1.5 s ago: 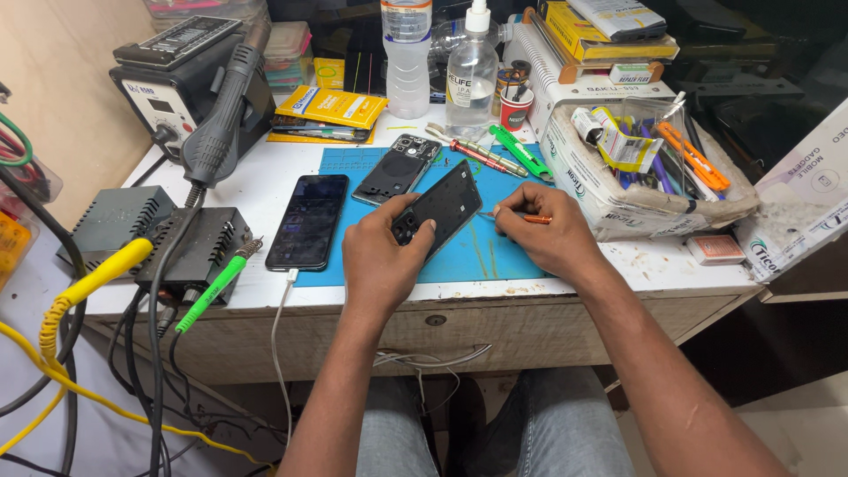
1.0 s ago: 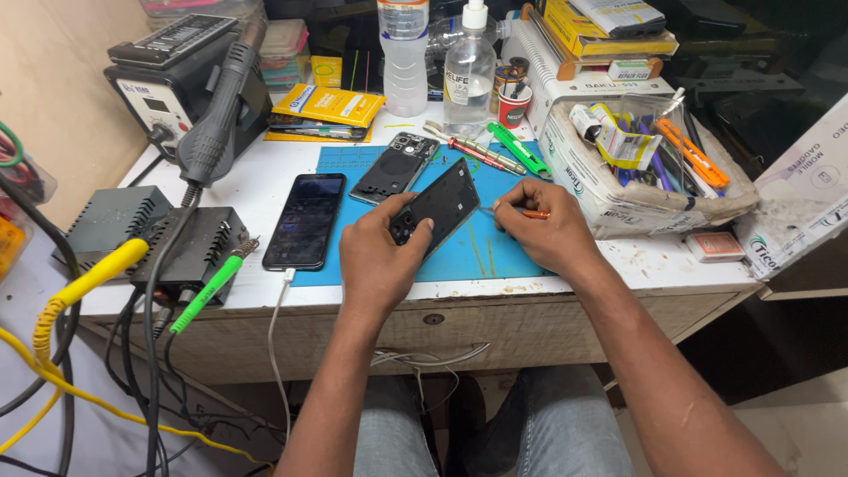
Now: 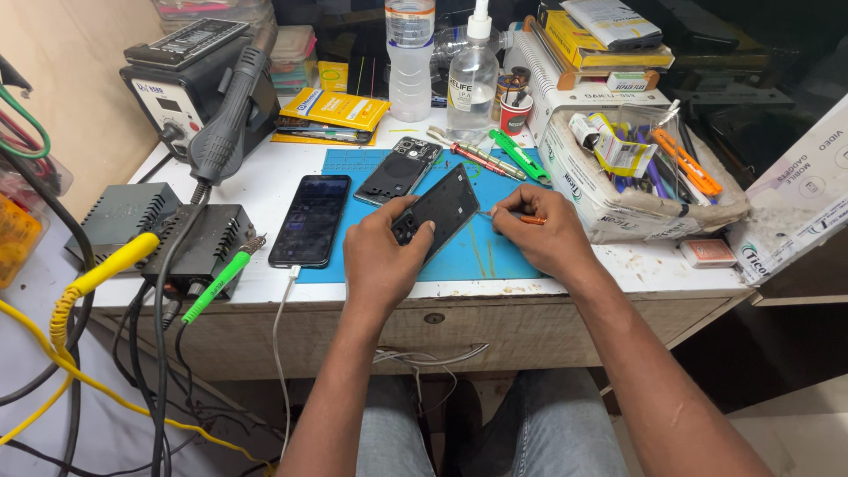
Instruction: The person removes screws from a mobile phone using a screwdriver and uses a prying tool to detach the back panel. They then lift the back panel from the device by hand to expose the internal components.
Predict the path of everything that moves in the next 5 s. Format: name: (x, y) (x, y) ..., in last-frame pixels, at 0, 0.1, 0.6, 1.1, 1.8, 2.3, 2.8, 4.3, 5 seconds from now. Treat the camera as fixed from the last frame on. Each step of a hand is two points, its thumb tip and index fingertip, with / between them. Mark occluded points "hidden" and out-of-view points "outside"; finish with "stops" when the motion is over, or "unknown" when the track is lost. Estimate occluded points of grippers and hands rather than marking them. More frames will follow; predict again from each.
copper and black precision knife: (514, 217) (512, 215) (514, 213) (515, 216) (514, 216) (514, 218) (515, 213) (507, 215) (521, 202)
right hand: (496, 215)/(498, 218) (497, 214)/(499, 218) (499, 210)/(501, 216) (500, 210)/(502, 216) (497, 210)/(500, 218) (498, 213)/(498, 219) (498, 209)/(501, 217) (488, 211)/(497, 216) (496, 195)/(496, 187)

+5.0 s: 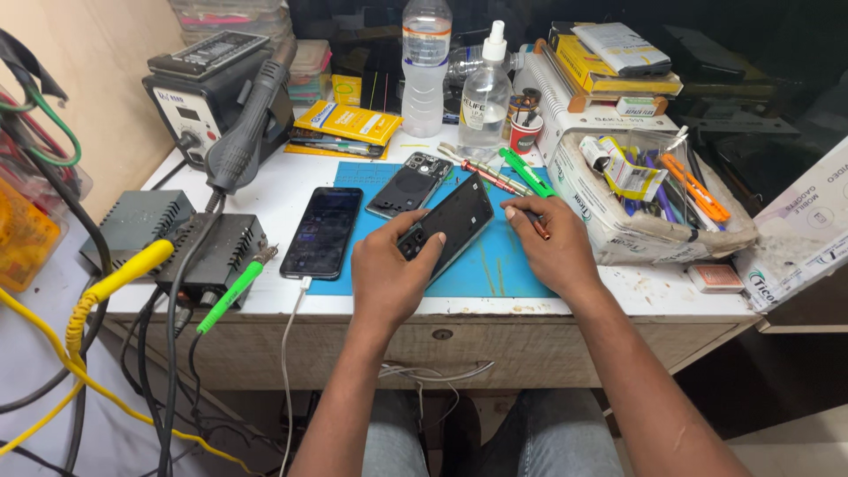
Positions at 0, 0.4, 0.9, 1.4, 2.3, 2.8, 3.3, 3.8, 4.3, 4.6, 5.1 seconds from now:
dark phone back panel: (447, 225) (448, 226) (444, 225) (444, 228) (466, 218) (457, 218) (433, 214) (455, 218) stops
copper and black precision knife: (533, 220) (526, 218) (519, 213) (545, 213) (551, 226) (538, 230) (535, 227) (528, 232) stops
left hand: (439, 237)/(426, 214) (441, 242)/(430, 220) (441, 242)/(429, 216) (436, 237)/(425, 217) (447, 235)/(430, 172) (502, 220)/(463, 182) (450, 222)/(423, 175) (473, 230)/(467, 175) stops
right hand: (509, 212)/(507, 204) (503, 220)/(507, 220) (508, 218)/(516, 206) (517, 207)/(528, 206) (523, 208)/(519, 222) (513, 222)/(510, 230) (513, 214)/(508, 218) (502, 228)/(502, 224) (500, 227)/(500, 225) (501, 233)/(501, 228) (502, 234)/(502, 231)

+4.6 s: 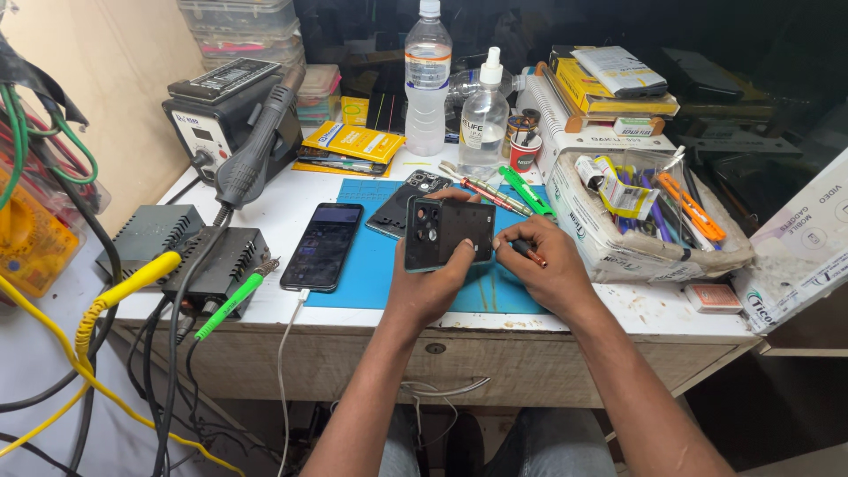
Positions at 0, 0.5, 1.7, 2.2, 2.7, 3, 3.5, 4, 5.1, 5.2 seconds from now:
dark phone back panel: (449, 233) (449, 236) (431, 222) (430, 226) (437, 226) (437, 225) (438, 225) (437, 227) (430, 224) (425, 222)
copper and black precision knife: (525, 249) (524, 250) (522, 271) (515, 275) (520, 276) (521, 274) (521, 277) (520, 279) (543, 264) (553, 263)
left hand: (467, 244)/(464, 197) (469, 244)/(464, 197) (460, 236)/(454, 227) (463, 240)/(458, 233) (467, 241)/(462, 233) (466, 240)/(461, 233) (466, 240)/(462, 235) (464, 242)/(460, 240) (462, 235)/(459, 241) (458, 229)/(456, 231)
right hand: (498, 249)/(499, 244) (499, 250)/(500, 246) (501, 267)/(502, 270) (496, 268)/(499, 274) (500, 267)/(503, 273) (501, 265)/(505, 272) (502, 268)/(506, 275) (501, 270)/(507, 277) (520, 250)/(520, 251) (531, 250)/(526, 246)

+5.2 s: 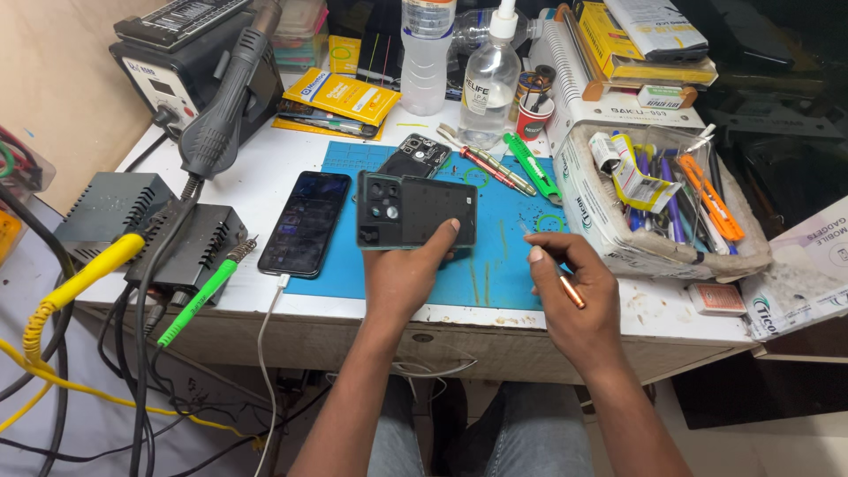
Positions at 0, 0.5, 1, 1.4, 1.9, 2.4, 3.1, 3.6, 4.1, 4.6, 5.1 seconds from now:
dark phone back panel: (417, 213) (418, 262) (453, 311) (494, 339) (427, 321) (394, 279) (413, 257) (413, 242) stops
copper and black precision knife: (556, 270) (547, 294) (546, 301) (542, 308) (579, 301) (616, 282) (614, 272) (527, 317) (520, 317) stops
left hand: (454, 224)/(451, 224) (471, 262)/(465, 253) (490, 286)/(483, 278) (502, 323)/(505, 274) (479, 307)/(471, 306) (448, 280)/(454, 273) (450, 274)/(447, 274) (445, 261)/(442, 221) (443, 259)/(441, 259) stops
right hand: (533, 255)/(528, 247) (509, 282)/(506, 275) (507, 291)/(505, 288) (507, 309)/(515, 280) (547, 275)/(551, 286) (578, 278)/(566, 259) (582, 277)/(569, 271) (499, 310)/(496, 305) (495, 307)/(495, 311) stops

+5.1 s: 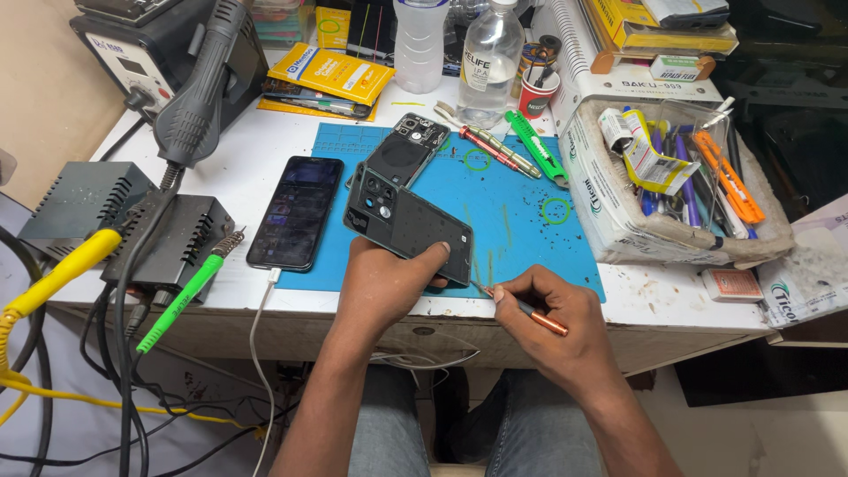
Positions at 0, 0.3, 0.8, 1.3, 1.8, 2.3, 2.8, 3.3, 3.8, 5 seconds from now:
dark phone back panel: (409, 225) (409, 227) (410, 226) (408, 217) (449, 252) (442, 250) (441, 257) (442, 254) (442, 252) (428, 242)
copper and black precision knife: (525, 309) (524, 307) (526, 307) (554, 298) (582, 281) (576, 296) (577, 296) (577, 303) (578, 302) (559, 281)
left hand: (444, 248)/(441, 246) (443, 248)/(440, 246) (444, 248)/(441, 246) (452, 224)/(439, 223) (457, 254)/(416, 194) (503, 309)/(511, 251) (494, 312)/(503, 272) (491, 310)/(500, 274) (491, 307)/(499, 274) (481, 289)/(487, 256)
right hand: (498, 296)/(500, 300) (500, 295)/(502, 301) (499, 294)/(501, 297) (532, 281)/(525, 274) (553, 272)/(546, 261) (547, 289)/(548, 295) (550, 290)/(550, 291) (547, 299)/(552, 305) (548, 295)/(556, 303) (529, 278)/(537, 285)

